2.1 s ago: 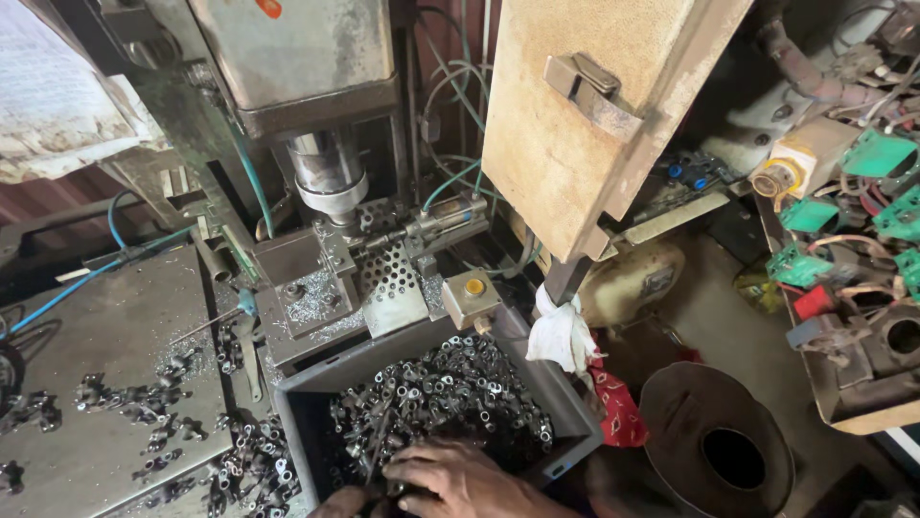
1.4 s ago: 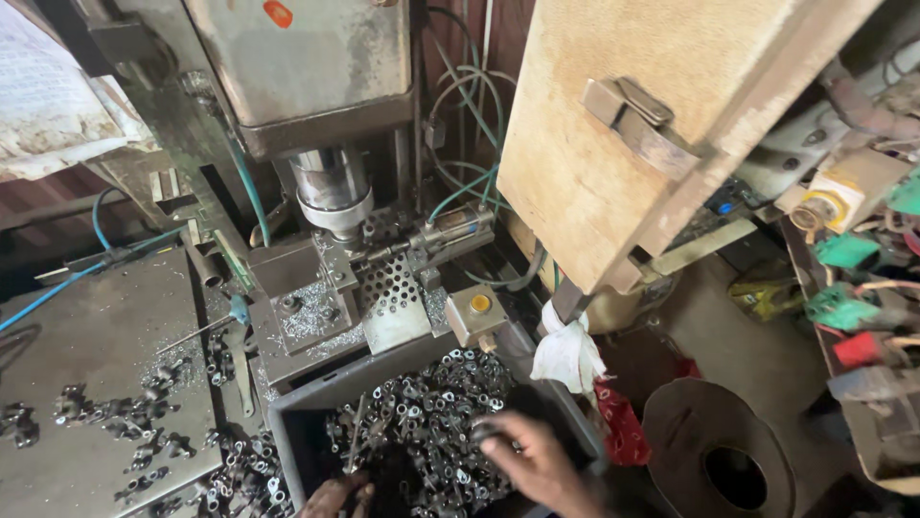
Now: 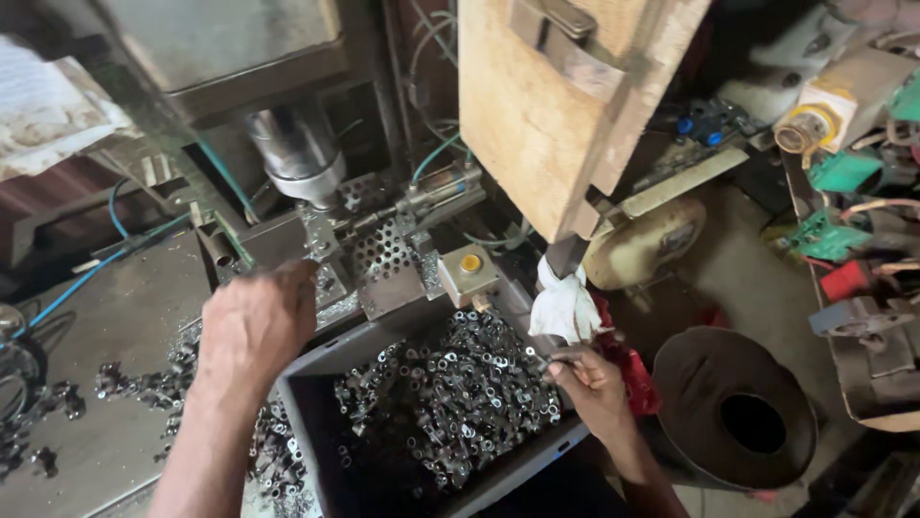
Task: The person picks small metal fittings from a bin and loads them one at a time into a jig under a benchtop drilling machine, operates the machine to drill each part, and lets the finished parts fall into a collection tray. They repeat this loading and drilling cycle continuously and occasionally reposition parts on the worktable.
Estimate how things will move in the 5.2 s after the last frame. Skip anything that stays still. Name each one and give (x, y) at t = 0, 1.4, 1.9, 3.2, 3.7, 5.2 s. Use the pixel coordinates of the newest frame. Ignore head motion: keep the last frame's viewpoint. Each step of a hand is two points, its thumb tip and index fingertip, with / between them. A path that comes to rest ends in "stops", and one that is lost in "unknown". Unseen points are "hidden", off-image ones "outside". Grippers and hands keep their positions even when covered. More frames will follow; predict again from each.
thin metal rod tool: (325, 250) (392, 405) (397, 403) (386, 403) (386, 406) (256, 433)
small metal fitting: (553, 360) (366, 233) (342, 227) stops
left hand: (304, 280)/(310, 272) (386, 472)/(383, 423) (386, 477)/(384, 427) (379, 455)/(384, 410) (382, 445)/(388, 411) (279, 447)/(270, 429)
right hand: (554, 370)/(552, 360) (386, 229)/(387, 227) (462, 292)/(467, 263) (531, 314)/(496, 312) (547, 336)/(528, 334) (554, 364)/(555, 343)

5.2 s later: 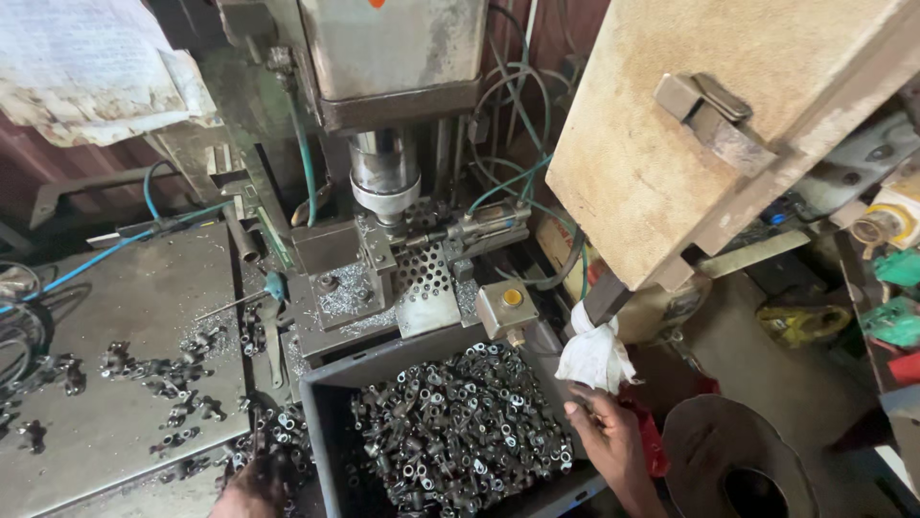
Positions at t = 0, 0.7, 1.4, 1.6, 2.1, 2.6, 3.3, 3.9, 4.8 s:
thin metal rod tool: (254, 436) (421, 410) (344, 348) (375, 265) (370, 305) (385, 372) (400, 440) (405, 443) (407, 446)
small metal fitting: hidden (426, 444) (598, 395) (594, 395) (593, 398) (580, 396) (435, 310) (411, 257) (400, 244)
left hand: (274, 455)/(269, 434) (411, 483)/(410, 446) (335, 373)/(340, 345) (343, 294)/(354, 287) (375, 304)/(384, 289) (383, 262)/(381, 262) outside/(394, 464) outside/(400, 467) (391, 514)/(403, 466)
right hand: (569, 409)/(571, 388) (439, 437)/(421, 427) (587, 411)/(595, 389) (584, 414)/(591, 388) (585, 409)/(585, 397) (584, 409)/(584, 397) (450, 316)/(446, 303) (424, 254)/(425, 254) (504, 314)/(515, 297)

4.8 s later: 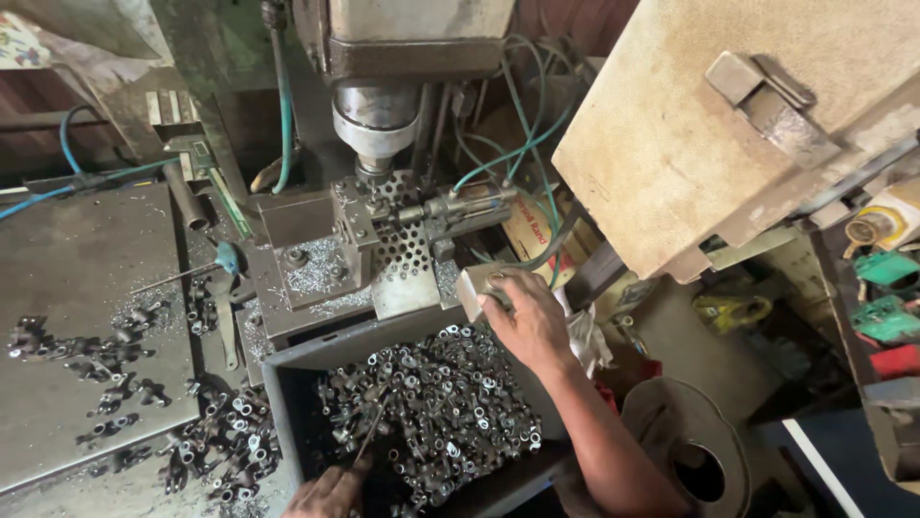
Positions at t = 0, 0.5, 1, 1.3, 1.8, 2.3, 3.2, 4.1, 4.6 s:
thin metal rod tool: (371, 429) (365, 418) (357, 425) (319, 425) (249, 423) (172, 422) (356, 420) (355, 255) (334, 329)
small metal fitting: hidden hidden hidden hidden hidden hidden (408, 467) (564, 382) (554, 377)
left hand: (353, 497)/(367, 449) (350, 487)/(364, 438) (345, 458)/(355, 432) (326, 451)/(332, 428) (294, 455)/(295, 437) (293, 454)/(291, 442) (352, 455)/(354, 449) (330, 279)/(337, 265) (352, 328)/(352, 323)
right hand: (483, 297)/(494, 281) (421, 308)/(459, 185) (489, 362)/(492, 342) (539, 401)/(542, 385) (545, 405)/(547, 390) (545, 400)/(549, 385) (387, 477)/(385, 457) (547, 392)/(551, 374) (554, 389)/(549, 380)

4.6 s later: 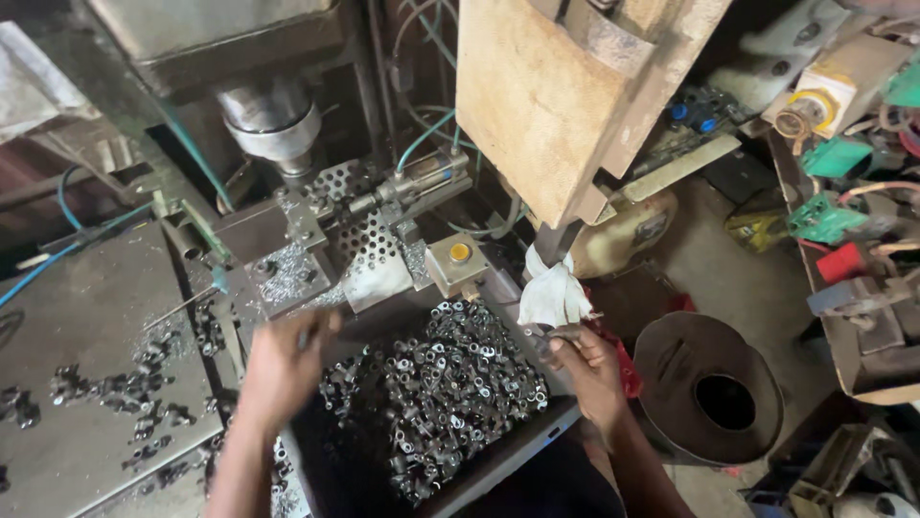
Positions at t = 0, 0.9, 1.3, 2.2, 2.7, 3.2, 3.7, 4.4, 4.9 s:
thin metal rod tool: (316, 328) (328, 292) (385, 422) (386, 407) (383, 405) (378, 400) (378, 396) (195, 450) (188, 458)
small metal fitting: (540, 334) (536, 329) (419, 305) (328, 213) stops
left hand: (332, 324)/(334, 318) (318, 308)/(320, 300) (366, 488)/(370, 435) (372, 476)/(371, 435) (373, 475)/(374, 436) (375, 474)/(374, 427) (377, 468)/(375, 426) (230, 464)/(229, 445) (227, 465)/(221, 457)
right hand: (556, 344)/(551, 336) (552, 339)/(548, 328) (451, 312)/(442, 296) (364, 251)/(364, 223) (455, 268)/(455, 240) (390, 262)/(398, 207) outside/(210, 492) (540, 367)/(542, 347) (538, 364)/(541, 345)

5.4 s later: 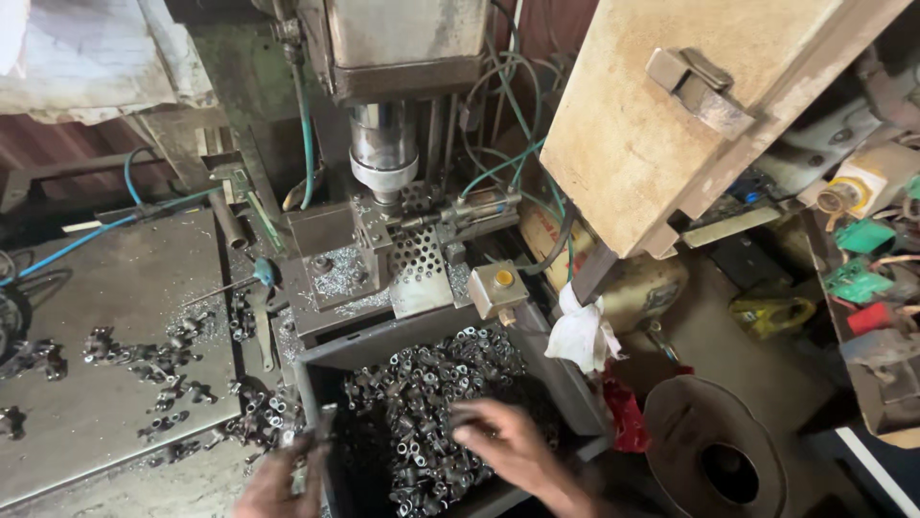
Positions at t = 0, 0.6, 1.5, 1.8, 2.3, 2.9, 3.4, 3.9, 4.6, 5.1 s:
thin metal rod tool: (322, 436) (441, 416) (379, 246) (390, 227) (391, 420) (392, 420) (389, 420) (384, 411) (261, 427) (271, 448)
small metal fitting: (292, 439) (454, 428) (569, 376) (567, 375) (480, 324) (406, 241) (398, 227) stops
left hand: (319, 452)/(310, 440) (425, 473)/(437, 444) (351, 270)/(357, 265) (379, 261)/(377, 258) (369, 476)/(374, 446) (373, 485)/(378, 441) (374, 483)/(382, 441) (371, 486)/(380, 430) (280, 449)/(271, 441) (276, 454)/(269, 448)
right hand: (463, 436)/(454, 409) (449, 446)/(438, 411) (562, 391)/(565, 377) (565, 393)/(563, 380) (494, 347)/(488, 329) (413, 236)/(413, 236) (498, 300)/(507, 270) (449, 331)/(447, 266) (555, 398)/(557, 384) (559, 406)/(563, 391)

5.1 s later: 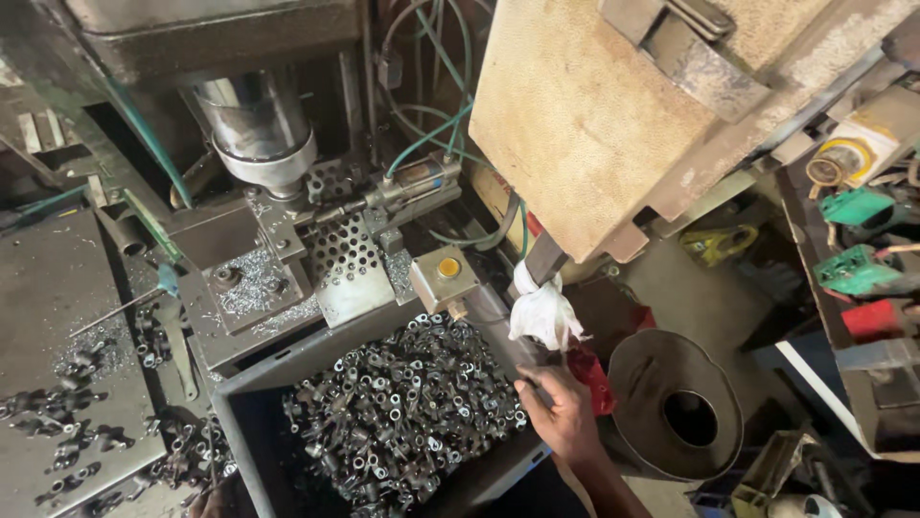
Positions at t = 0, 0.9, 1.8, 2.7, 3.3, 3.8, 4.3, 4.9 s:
thin metal rod tool: (213, 468) (259, 426) (357, 418) (275, 291) (256, 290) (345, 420) stops
small metal fitting: hidden (285, 459) (363, 470) (518, 363) (511, 365) (378, 258) (366, 243) (330, 224)
left hand: (220, 474)/(211, 467) (287, 450)/(282, 442) (351, 448)/(350, 440) (256, 321)/(267, 299) (268, 296)/(275, 283) (335, 501)/(334, 453) (338, 500)/(335, 449) (342, 499)/(338, 443)
right hand: (520, 385)/(523, 369) (370, 453)/(349, 420) (381, 495)/(358, 463) (514, 379)/(517, 352) (515, 370)/(512, 360) (387, 268)/(381, 251) (370, 248)/(363, 241) (333, 221)/(335, 213)

